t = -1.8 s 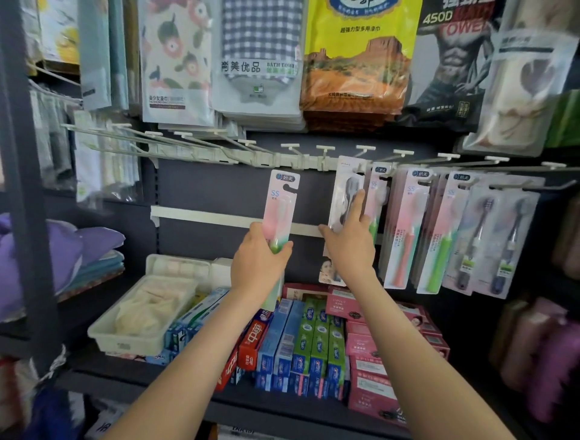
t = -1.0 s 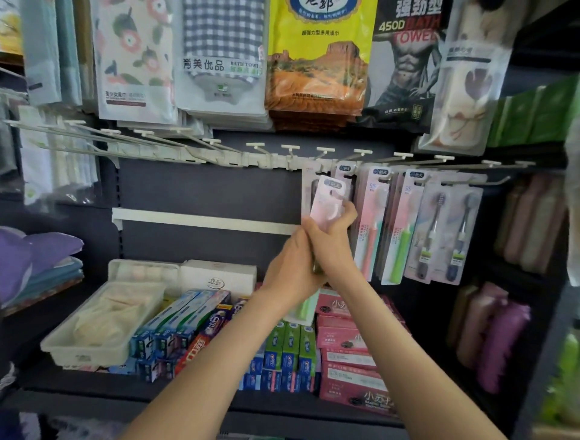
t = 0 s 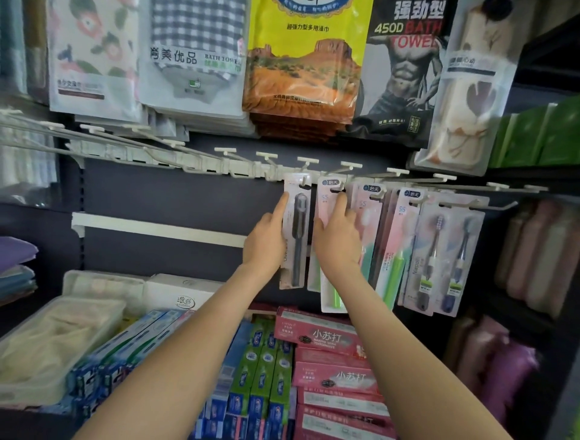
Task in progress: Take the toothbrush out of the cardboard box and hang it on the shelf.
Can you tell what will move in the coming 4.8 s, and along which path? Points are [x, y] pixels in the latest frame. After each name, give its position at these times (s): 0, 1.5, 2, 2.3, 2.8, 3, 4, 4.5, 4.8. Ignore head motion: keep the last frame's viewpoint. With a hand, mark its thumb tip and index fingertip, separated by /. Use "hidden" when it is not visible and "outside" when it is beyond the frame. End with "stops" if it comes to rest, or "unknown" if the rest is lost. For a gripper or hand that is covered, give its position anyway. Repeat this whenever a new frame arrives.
left hand: [275, 229]/[282, 189] outside outside outside outside outside outside outside outside
right hand: [321, 217]/[343, 193] outside outside outside outside outside outside outside outside

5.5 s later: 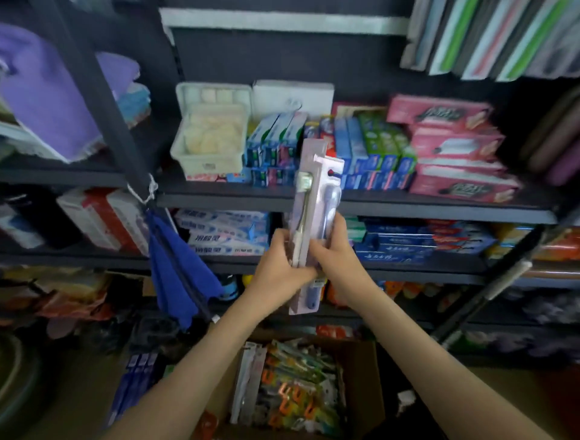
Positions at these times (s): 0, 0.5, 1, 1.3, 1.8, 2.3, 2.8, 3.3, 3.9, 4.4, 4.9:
white toothbrush with green bristles in pale pack: [303, 218] [516, 100] outside outside outside outside outside outside outside outside outside
blue toothbrush in pale pink pack: [326, 231] outside outside outside outside outside outside outside outside outside hidden
left hand: [317, 266]/[303, 242] [511, 155]/[486, 133] outside outside outside [558, 11]/outside [552, 28]/[526, 10] outside [550, 7]/outside [489, 15]/outside [515, 53]/outside
right hand: [302, 235]/[315, 208] [557, 127]/outside outside outside outside outside outside outside outside outside outside

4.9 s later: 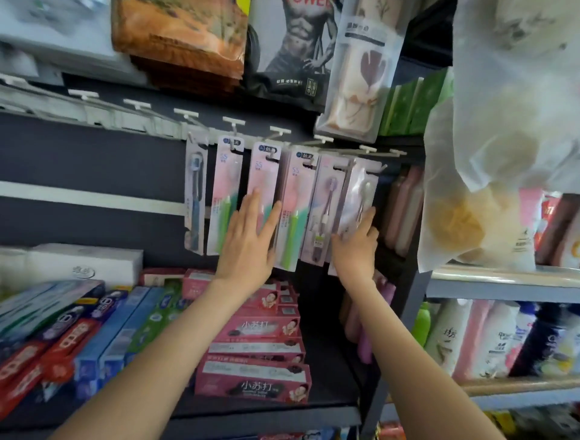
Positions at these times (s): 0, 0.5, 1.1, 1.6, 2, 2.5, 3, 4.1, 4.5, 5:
white toothbrush with green bristles in pale pack: [353, 216] hidden hidden hidden hidden hidden hidden hidden hidden [346, 236]
left hand: [267, 252]/[275, 202] outside outside outside outside outside outside outside outside outside
right hand: [335, 233]/[374, 209] outside outside outside outside outside outside outside outside outside

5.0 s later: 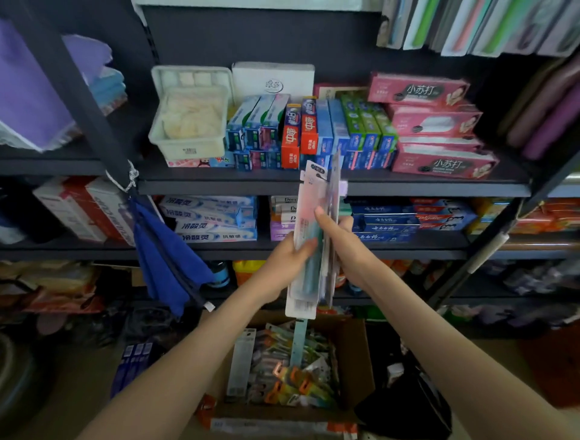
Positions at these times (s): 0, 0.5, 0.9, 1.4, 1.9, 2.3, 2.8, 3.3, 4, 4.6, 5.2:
blue toothbrush in pale pink pack: [332, 231] [386, 228] [369, 265] [339, 297] [331, 297] [329, 234] [424, 51] outside outside outside outside
purple toothbrush in pale pink pack: [338, 227] [419, 228] [394, 260] [348, 289] [342, 297] [354, 229] outside outside outside outside outside
teal toothbrush in pink pack: [311, 234] [377, 232] [352, 260] [326, 292] [321, 352] [321, 352] hidden hidden hidden hidden hidden
brown toothbrush in pale pink pack: [299, 272] [391, 270] [367, 294] [323, 306] [319, 320] [314, 335] hidden hidden hidden hidden hidden
left hand: [317, 234]/[320, 225] [388, 238]/[390, 229] [369, 264]/[364, 254] [333, 306]/[328, 295] [328, 306]/[313, 297] [340, 252]/[342, 239] [426, 78]/[433, 59] outside outside outside outside
right hand: [314, 208]/[324, 218] [379, 222]/[380, 218] [359, 256]/[359, 251] [329, 291]/[325, 288] [321, 297]/[325, 291] [325, 229]/[340, 215] [452, 50]/[492, 4] outside outside outside outside

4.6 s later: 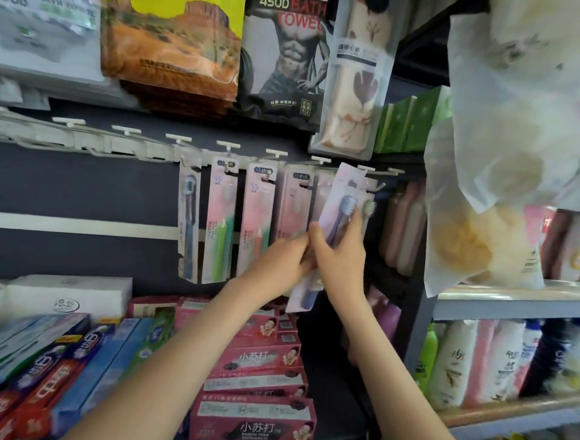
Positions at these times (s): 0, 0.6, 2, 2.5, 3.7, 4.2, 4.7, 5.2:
blue toothbrush in pale pink pack: [330, 238] [367, 252] [368, 256] [365, 242] [344, 261] [338, 245] [323, 233] [309, 264]
left hand: [320, 254]/[320, 238] [310, 256]/[313, 194] [288, 245]/[320, 199] [289, 246]/[317, 199] [284, 244]/[307, 196] [296, 252]/[303, 197] [295, 250]/[305, 202] outside/[191, 398]
right hand: [314, 223]/[355, 202] [349, 238]/[385, 212] [353, 233]/[392, 195] [350, 216]/[382, 180] [326, 235]/[355, 206] [323, 227]/[350, 195] [311, 222]/[344, 204] [207, 409]/[230, 362]

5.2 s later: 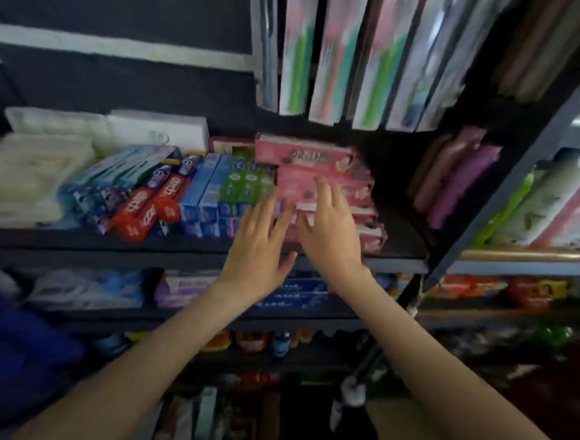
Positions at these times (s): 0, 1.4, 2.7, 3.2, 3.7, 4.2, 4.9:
teal toothbrush in pink pack: hidden outside outside outside [115, 319] [0, 159] [217, 71]
brown toothbrush in pale pink pack: hidden outside outside outside [76, 301] outside outside
left hand: [290, 254]/[286, 202] outside outside outside [111, 321]/[66, 313] [11, 116]/[2, 118] outside
right hand: [301, 209]/[318, 177] outside outside outside/[208, 436] [107, 318]/[125, 297] [2, 146]/[27, 140] [202, 48]/[222, 2]

